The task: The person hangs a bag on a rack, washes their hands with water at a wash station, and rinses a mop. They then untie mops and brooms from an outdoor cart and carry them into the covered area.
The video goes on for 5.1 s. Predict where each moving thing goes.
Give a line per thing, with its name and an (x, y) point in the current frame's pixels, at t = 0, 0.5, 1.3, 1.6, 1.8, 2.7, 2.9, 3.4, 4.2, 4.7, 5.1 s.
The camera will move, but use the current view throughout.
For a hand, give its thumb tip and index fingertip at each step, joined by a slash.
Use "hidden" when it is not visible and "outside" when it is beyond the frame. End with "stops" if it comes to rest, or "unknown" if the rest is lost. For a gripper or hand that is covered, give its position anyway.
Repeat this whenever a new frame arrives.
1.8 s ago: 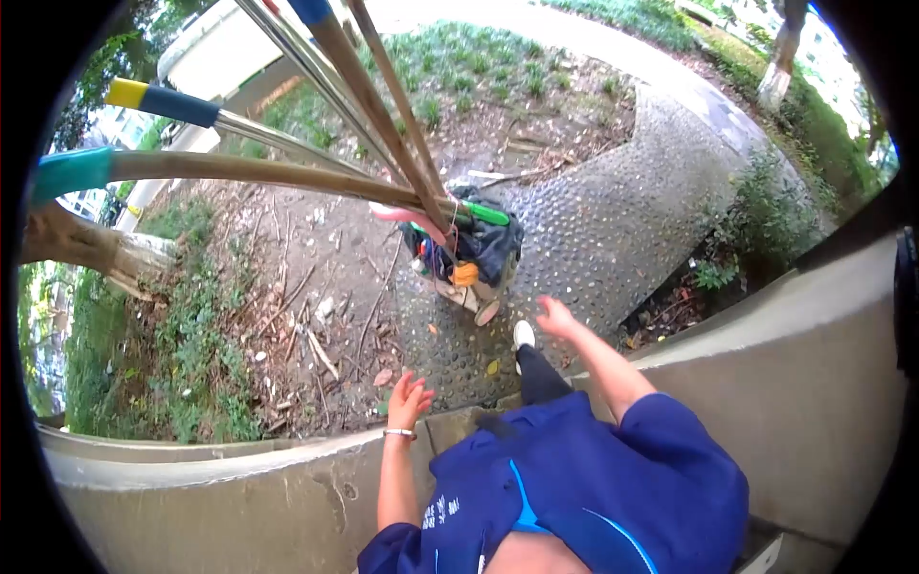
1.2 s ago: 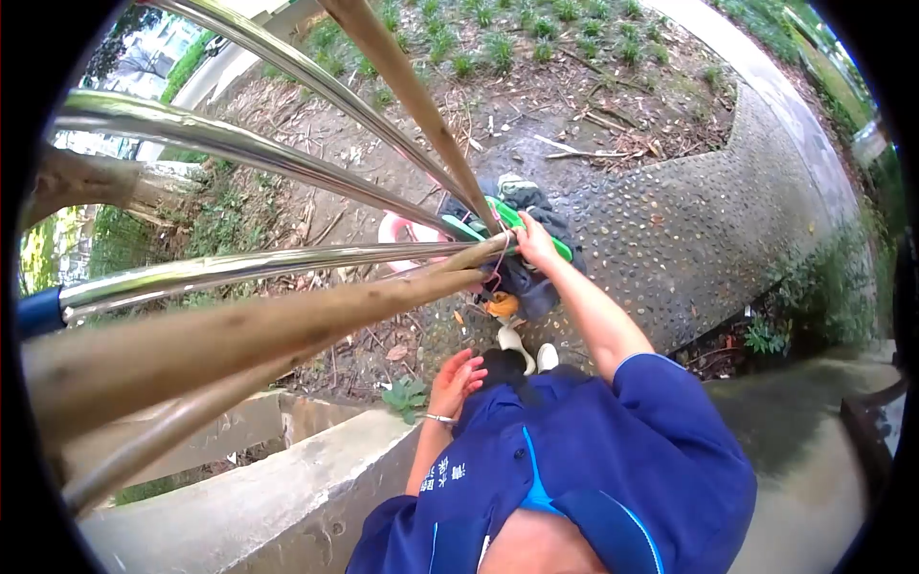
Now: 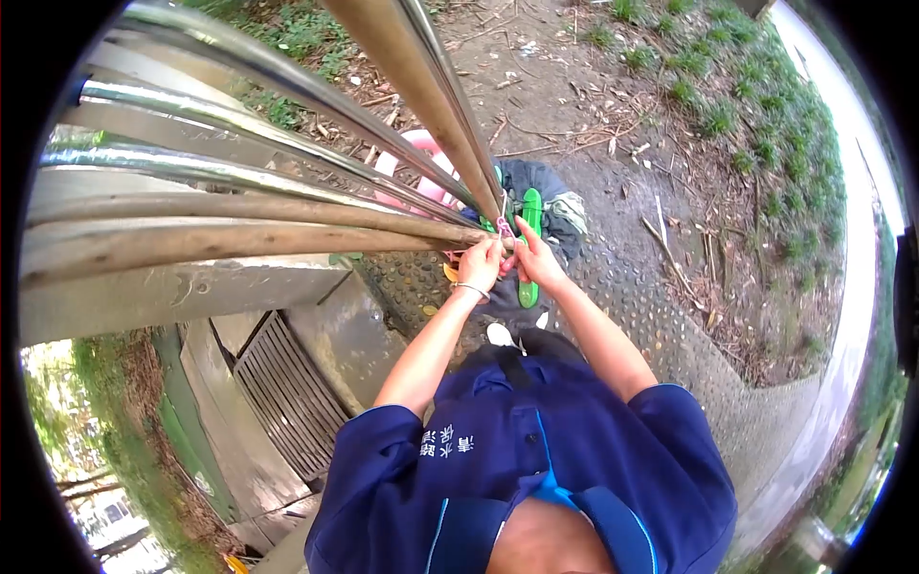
wooden-handled mop with teal grip and green clamp: (352, 240) (352, 240) (407, 239) (417, 243) (447, 230) outside outside (551, 549) (528, 545) (467, 558) outside
metal-handled mop with teal clamp and pink-grey strips: (457, 100) (457, 100) (457, 100) (457, 100) (457, 100) (457, 100) (457, 100) (457, 100) (524, 251) (623, 225) (469, 470)
left hand: (498, 242)/(504, 252) (496, 254)/(493, 262) (465, 350)/(450, 336) (525, 358)/(508, 342) (532, 379)/(512, 360) outside (531, 546)/(519, 544) (536, 519)/(529, 516) (527, 491)/(519, 486) (440, 531)/(410, 525) (359, 551)/(346, 551)
right hand: (518, 244)/(516, 225) (518, 258)/(526, 264) (476, 248)/(458, 213) (460, 248)/(461, 228) (484, 257)/(494, 249) (561, 503)/(532, 507) (497, 345)/(478, 320) (457, 249)/(461, 220) (511, 263)/(509, 251) outside/(774, 544) (416, 539)/(427, 542)

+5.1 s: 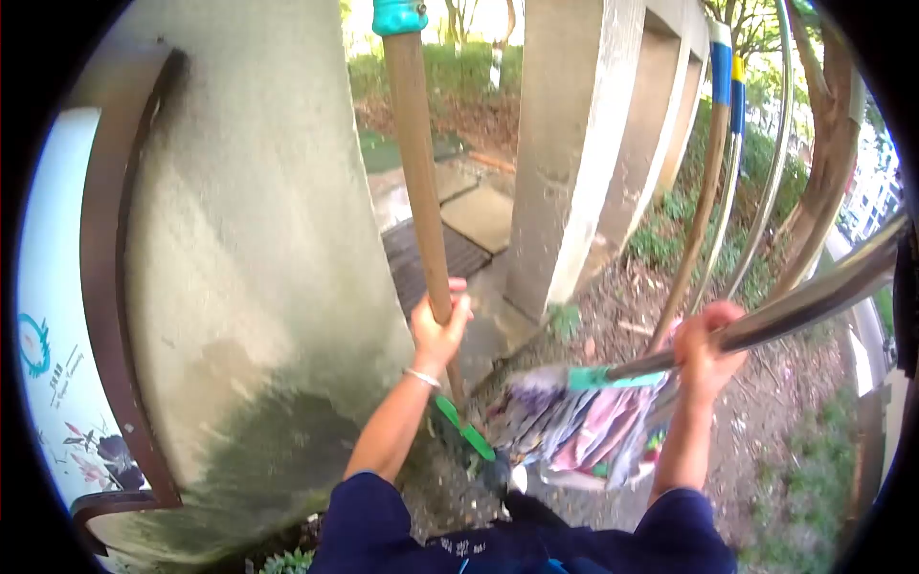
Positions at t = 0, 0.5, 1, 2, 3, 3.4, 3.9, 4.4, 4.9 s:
wooden-handled mop with teal grip and green clamp: (435, 280) (479, 213) (453, 205) (405, 147) (294, 179) (247, 242) (242, 358) stops
metal-handled mop with teal clamp and pink-grey strips: (675, 356) (625, 295) (608, 278) (584, 258) hidden hidden (388, 183) (297, 174) (199, 182)
left hand: (465, 300)/(461, 288) (506, 194)/(498, 185) (467, 169)/(465, 162) (402, 107)/(391, 104) (282, 142)/(276, 142) (240, 224)/(238, 224) (261, 308)/(260, 332) (278, 309)/(269, 326) (230, 255)/(222, 262)
right hand: (692, 317)/(704, 318) (618, 276)/(626, 267) (611, 243)/(622, 235) (571, 256)/(577, 258) (507, 228)/(512, 227) (453, 208)/(457, 207) (385, 211)/(388, 209) (301, 186)/(301, 180) (210, 174)/(209, 167)

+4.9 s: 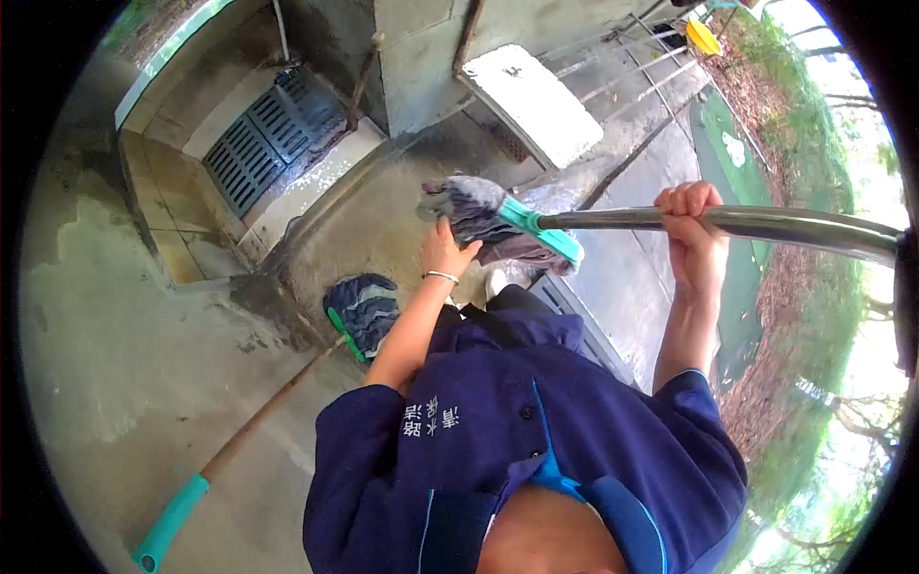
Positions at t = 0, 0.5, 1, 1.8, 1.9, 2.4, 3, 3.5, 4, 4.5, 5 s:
metal-handled mop with teal clamp and pink-grey strips: (617, 220) (451, 113) (288, 68) (277, 197) (281, 190) (314, 176) (256, 160) (314, 168) (269, 203) (235, 234) (272, 289)
left hand: (473, 244)/(453, 223) (250, 190)/(236, 175) (358, 367)/(337, 383) (197, 324)/(222, 277) (238, 305)/(272, 282) (404, 329)/(395, 346) (209, 323)/(192, 311) (343, 296)/(320, 306) (224, 362)/(214, 357) (189, 377)/(172, 419) (447, 279)/(436, 288)
right hand: (669, 226)/(700, 216) (451, 66)/(469, 37) (233, 36)/(233, 25) (265, 210)/(259, 211) (284, 214)/(276, 217) (311, 197)/(315, 198) (232, 136)/(238, 139) (294, 178)/(301, 178) (253, 200)/(265, 206) (357, 113)/(357, 114) (296, 174)/(293, 177)

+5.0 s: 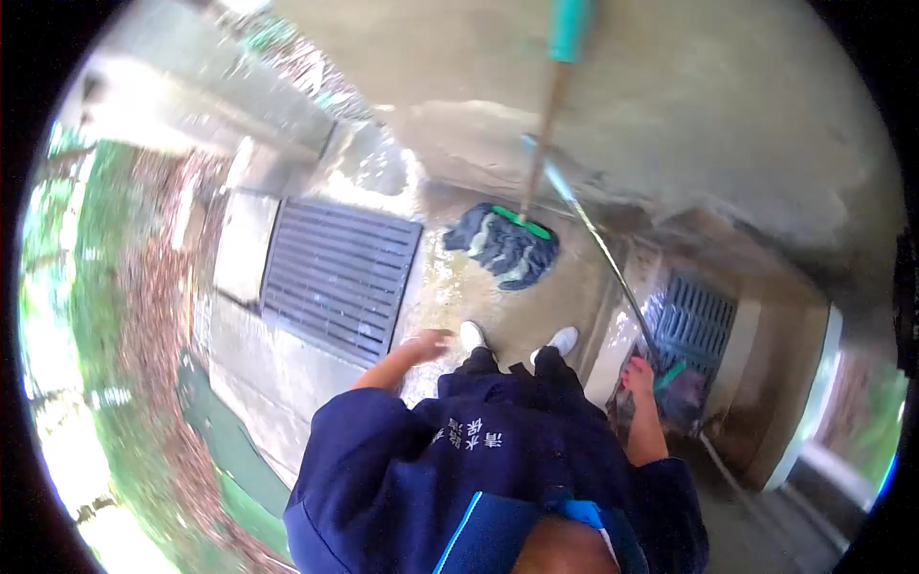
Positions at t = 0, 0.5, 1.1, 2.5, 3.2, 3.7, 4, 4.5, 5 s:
left hand: (446, 351)/(452, 335) (345, 407)/(346, 404) (289, 335)/(289, 331) (282, 103)/(275, 98) (280, 48)/(275, 45) outside outside outside outside
right hand: (628, 364)/(631, 359) (507, 281)/(506, 275) (411, 189)/(411, 189) (385, 42)/(388, 43) outside outside outside outside outside

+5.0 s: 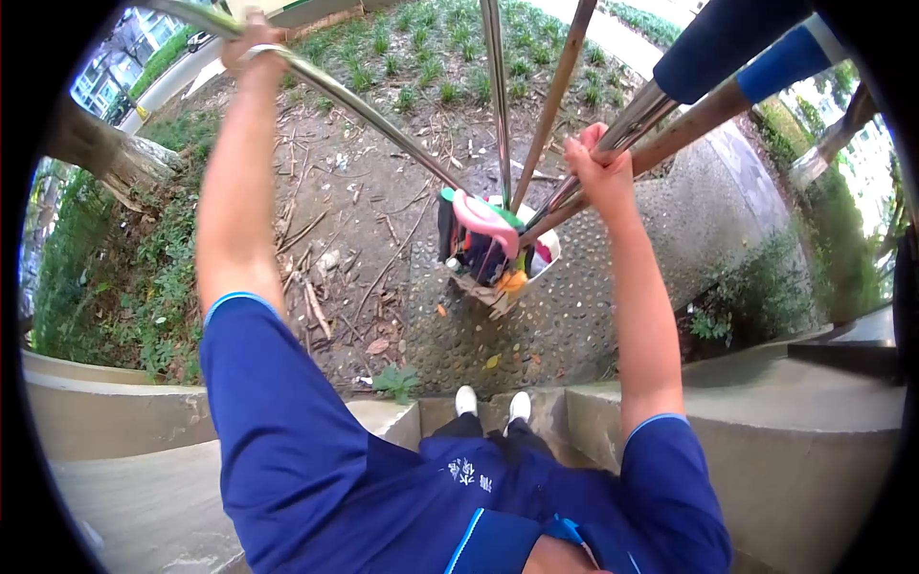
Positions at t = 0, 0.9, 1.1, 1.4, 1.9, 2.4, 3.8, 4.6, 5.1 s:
metal-handled mop with green clamp and dark multicoloured strips: (366, 115) (320, 269) (363, 319) (410, 419) (472, 505) (490, 513) (481, 500) (488, 507) (427, 537)
wooden-handled mop with yellow clamp and grey strips: (547, 122) (547, 122) (547, 122) (547, 122) (547, 122) (547, 122) (516, 111) (691, 233) (712, 322)
metal-handled broom with blue and yellow grip: (625, 132) (498, 170) (465, 138) (465, 138) (465, 138) (382, 83) (410, 92) stops
left hand: (252, 10)/(252, 22) (263, 138)/(266, 167) (239, 196)/(250, 235) (293, 384)/(305, 408) (426, 525)/(425, 524) (476, 509)/(465, 516) (484, 486)/(482, 502) (495, 500)/(483, 503) (429, 499)/(422, 504)
right hand: (567, 146)/(586, 154) (508, 213)/(509, 176) (594, 211)/(585, 196) (553, 209)/(551, 209) (510, 234)/(481, 228) (482, 223)/(456, 193) (478, 102)/(482, 83) (802, 131)/(792, 162) unknown

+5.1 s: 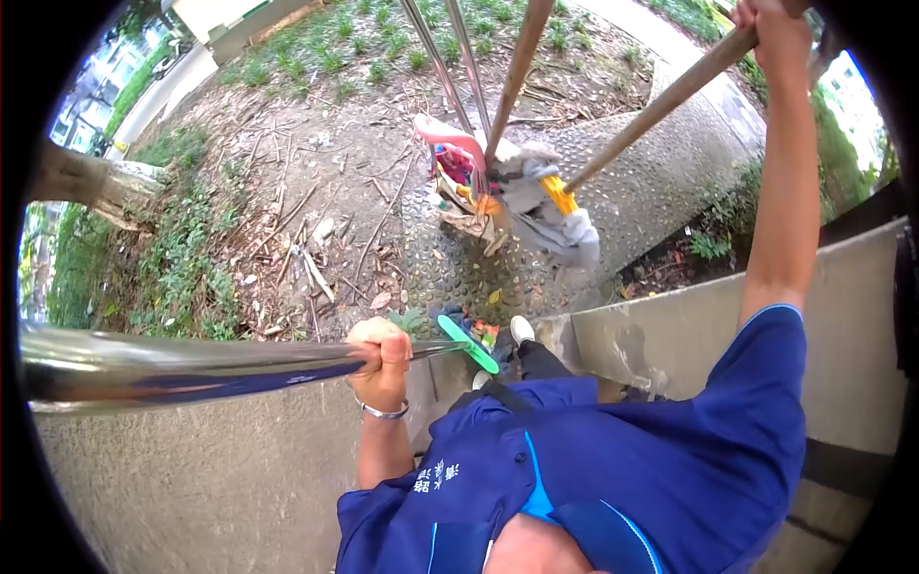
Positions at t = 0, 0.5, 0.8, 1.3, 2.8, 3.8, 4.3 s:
metal-handled mop with green clamp and dark multicoloured strips: (381, 353) (446, 369) (521, 398) (683, 541) (757, 550) (769, 440) (785, 451)
wooden-handled mop with yellow clamp and grey strips: (646, 118) (697, 307) (698, 405) (665, 521) outside (718, 569) (778, 502)
left hand: (394, 334)/(388, 345) (419, 335)/(405, 326) (415, 338)/(403, 292) (566, 374)/(564, 341) unknown

